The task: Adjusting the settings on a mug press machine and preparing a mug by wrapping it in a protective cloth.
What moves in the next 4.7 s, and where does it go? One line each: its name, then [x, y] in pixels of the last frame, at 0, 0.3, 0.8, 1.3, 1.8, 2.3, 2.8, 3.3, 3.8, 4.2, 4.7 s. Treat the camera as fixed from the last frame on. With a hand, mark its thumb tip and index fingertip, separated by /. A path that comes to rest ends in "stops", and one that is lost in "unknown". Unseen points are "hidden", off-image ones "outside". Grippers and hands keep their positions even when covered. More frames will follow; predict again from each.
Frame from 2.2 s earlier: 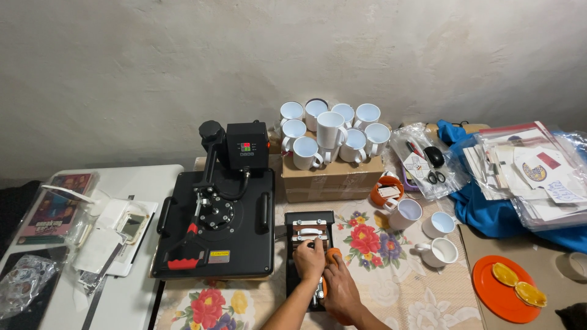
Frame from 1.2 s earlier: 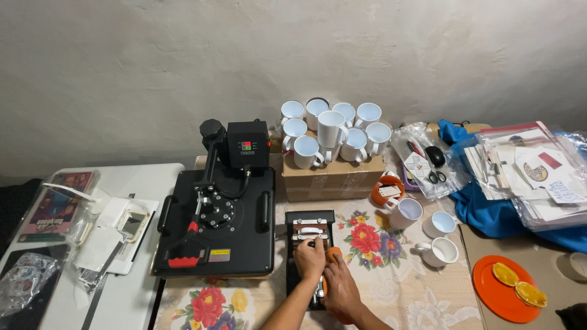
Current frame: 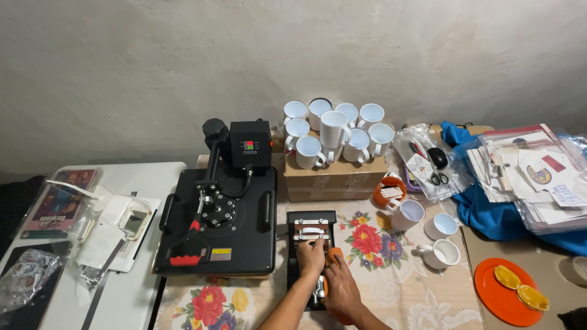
orange cloth: [335, 255] [335, 255] [335, 255] [335, 284] [334, 280] [334, 282] [334, 283] [349, 283] [313, 233] [334, 233] [379, 262]
white mug: [311, 230] [311, 230] [311, 230] [311, 230] [311, 230] [311, 230] [311, 230] [311, 230] [314, 234] [316, 237] [366, 261]
mug press lever with black grip: [312, 245] [312, 245] [312, 245] [312, 245] [312, 245] [313, 249] [316, 293] outside [320, 327] [320, 329] [316, 329]
left hand: [322, 240]/[316, 253] [321, 240]/[316, 253] [321, 240]/[317, 254] [320, 240]/[318, 253] [320, 239]/[319, 254] [321, 240]/[318, 257] [328, 277]/[320, 298] outside outside outside [358, 316]/[357, 308]
right hand: [325, 296]/[324, 277] [325, 296]/[324, 275] [324, 295]/[324, 276] [322, 295]/[328, 262] [330, 271]/[328, 266] [332, 271]/[329, 267] [334, 272]/[331, 263] [355, 269]/[354, 259] [312, 238]/[316, 227] [331, 233]/[339, 227] [385, 272]/[380, 262]

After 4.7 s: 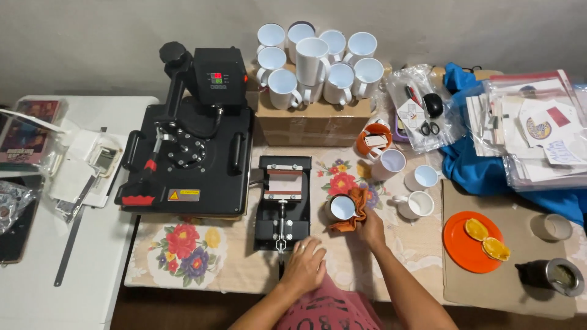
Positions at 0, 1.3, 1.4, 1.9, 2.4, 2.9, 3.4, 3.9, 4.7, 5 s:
orange cloth: [355, 211] [268, 269] [235, 292] outside outside outside outside outside outside [295, 316]
white mug: [341, 209] [243, 266] [206, 294] outside outside outside outside outside hidden hidden
left hand: [323, 261]/[324, 253] [243, 311]/[242, 305] outside outside outside outside outside outside outside [284, 312]/[288, 302]
right hand: [359, 221]/[356, 211] [273, 279]/[264, 264] [242, 303]/[231, 289] outside outside outside outside outside outside [314, 315]/[324, 312]

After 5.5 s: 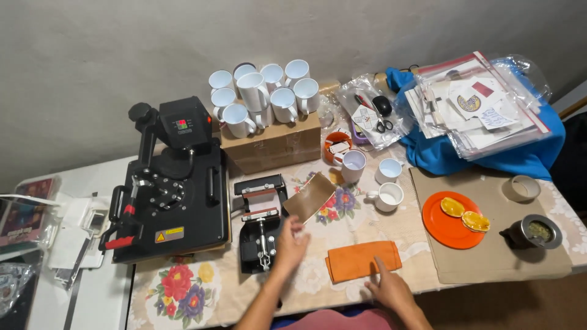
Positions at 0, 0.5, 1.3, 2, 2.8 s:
white mug: [238, 120] [238, 120] [220, 127] [300, 227] [303, 203]
brown protective sheet: [309, 198] [309, 198] [309, 198] [308, 191] [336, 205]
left hand: [308, 234]/[298, 218] [262, 135]/[251, 132] [228, 138]/[224, 141] [288, 241]/[289, 248] [279, 207]/[286, 221]
right hand: [365, 283]/[374, 256] [361, 295]/[369, 273] [329, 208]/[339, 205] [323, 190]/[323, 190] [343, 220]/[355, 241]

